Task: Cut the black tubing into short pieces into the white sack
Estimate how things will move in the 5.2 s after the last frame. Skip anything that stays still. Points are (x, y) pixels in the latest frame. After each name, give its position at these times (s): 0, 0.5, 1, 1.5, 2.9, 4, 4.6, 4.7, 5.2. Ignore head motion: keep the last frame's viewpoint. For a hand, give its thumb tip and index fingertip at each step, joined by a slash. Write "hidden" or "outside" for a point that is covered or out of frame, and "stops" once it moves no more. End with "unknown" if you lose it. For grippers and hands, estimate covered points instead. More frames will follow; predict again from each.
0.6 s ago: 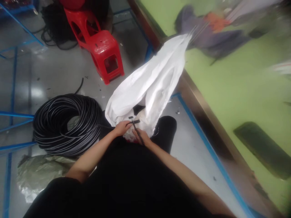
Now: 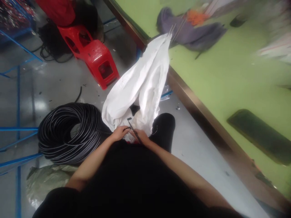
black-handled scissors: (135, 133) (138, 129) (134, 130) (135, 132) (138, 126) (135, 131) (138, 128) (135, 129) (134, 132)
black tubing: (126, 129) (126, 129) (126, 123) (125, 125) (123, 122) (123, 126) (123, 123) (123, 121) (124, 125)
left hand: (129, 129)/(130, 131) (129, 131)/(131, 127) (127, 125)/(128, 125) (127, 126)/(128, 127) (124, 123)/(125, 123) (126, 127)/(127, 128) (124, 124)/(125, 124) (124, 123)/(125, 123) (127, 125)/(128, 127)
right hand: (129, 131)/(132, 135) (132, 124)/(134, 127) (130, 130)/(130, 130) (129, 131)/(130, 131) (133, 125)/(134, 129) (130, 130)/(133, 135) (132, 126)/(134, 130) (130, 130)/(132, 131) (129, 131)/(131, 135)

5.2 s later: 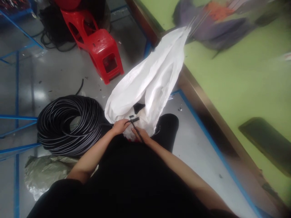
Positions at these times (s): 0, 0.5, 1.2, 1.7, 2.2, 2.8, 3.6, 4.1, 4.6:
black-handled scissors: (136, 130) (137, 129) (138, 126) (136, 130) (139, 127) (142, 124) (136, 131) (138, 129) (138, 127)
black tubing: (127, 122) (126, 123) (125, 118) (127, 122) (126, 123) (127, 122) (128, 122) (130, 127) (126, 117)
left hand: (130, 123)/(130, 124) (130, 124)/(131, 124) (126, 119)/(127, 118) (129, 123)/(129, 124) (129, 124)/(129, 124) (127, 123)/(128, 122) (130, 123)/(130, 124) (134, 128)/(135, 126) (126, 119)/(126, 118)

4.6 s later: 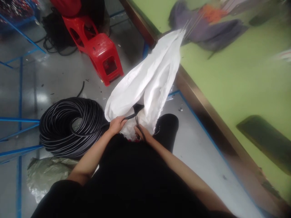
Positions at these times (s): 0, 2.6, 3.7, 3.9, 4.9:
black-handled scissors: (138, 127) (121, 133) (111, 131) stops
black tubing: (126, 118) (112, 133) (104, 136) (104, 135) (106, 134)
white sack: (145, 86) (137, 97) (135, 102) (135, 103) (139, 102)
left hand: (126, 120)/(126, 119) (117, 134)/(119, 134) (109, 134)/(110, 132) (110, 133)/(110, 134) (111, 132)/(111, 130)
right hand: (134, 126)/(135, 129) (144, 130)/(142, 135) unknown

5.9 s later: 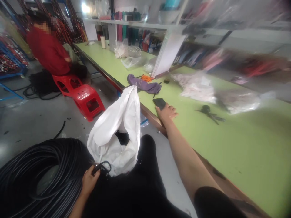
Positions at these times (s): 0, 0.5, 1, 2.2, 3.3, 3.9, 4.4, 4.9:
black-handled scissors: (101, 167) (99, 164) (106, 152) (127, 150) (123, 157) (124, 158) (125, 159) (121, 165)
black tubing: (93, 173) (92, 170) (98, 157) (107, 148) (112, 148) (113, 149) (113, 150) (114, 153)
left hand: (99, 169)/(97, 167) (97, 167)/(97, 164) (106, 152)/(107, 149) (109, 150)/(108, 148) (114, 149)/(115, 147) (116, 149)/(117, 150) (119, 150)/(117, 151) (121, 155)/(119, 155)
right hand: (158, 106)/(167, 104) (160, 140)/(152, 142) (120, 160)/(117, 150) (122, 151)/(121, 148) (118, 157)/(117, 156) (118, 157)/(122, 162) (118, 157)/(119, 158) unknown

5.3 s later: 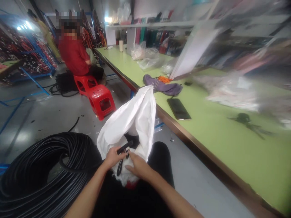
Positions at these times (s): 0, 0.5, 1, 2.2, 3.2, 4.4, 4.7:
black-handled scissors: (123, 159) (120, 158) (120, 153) (131, 157) (132, 163) (133, 167) (133, 166)
black tubing: (121, 150) (117, 150) (115, 147) (115, 143) (120, 152) (117, 158) (118, 159)
left hand: (126, 154)/(125, 154) (123, 153)/(123, 153) (123, 151)/(120, 151) (115, 145)/(117, 148) (123, 152)/(125, 156) (120, 160)/(120, 163) (120, 162)/(117, 167)
right hand: (127, 166)/(126, 151) (164, 159)/(161, 164) (144, 148)/(141, 150) (128, 168)/(127, 157) (128, 166)/(128, 162) (129, 167)/(129, 170) (129, 168)/(130, 167)

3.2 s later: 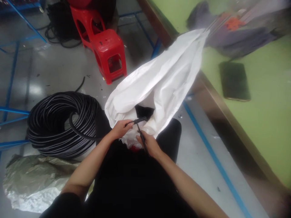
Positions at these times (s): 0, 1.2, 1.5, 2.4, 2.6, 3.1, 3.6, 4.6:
black tubing: (130, 123) (125, 127) (127, 129) (128, 127) (128, 127) (129, 127) (127, 124) (130, 127)
left hand: (133, 124)/(134, 127) (128, 130)/(128, 132) (129, 132)/(125, 136) (133, 130)/(133, 130) (131, 129)/(131, 130) (131, 130)/(131, 131) (130, 127)/(130, 127) (133, 129)/(131, 131)
right hand: (136, 136)/(136, 132) (137, 137)/(136, 139) (137, 138)/(137, 137) (137, 138)/(136, 135) (137, 137)/(137, 134) (136, 137)/(136, 140) (137, 138)/(136, 139) (135, 138)/(134, 135)

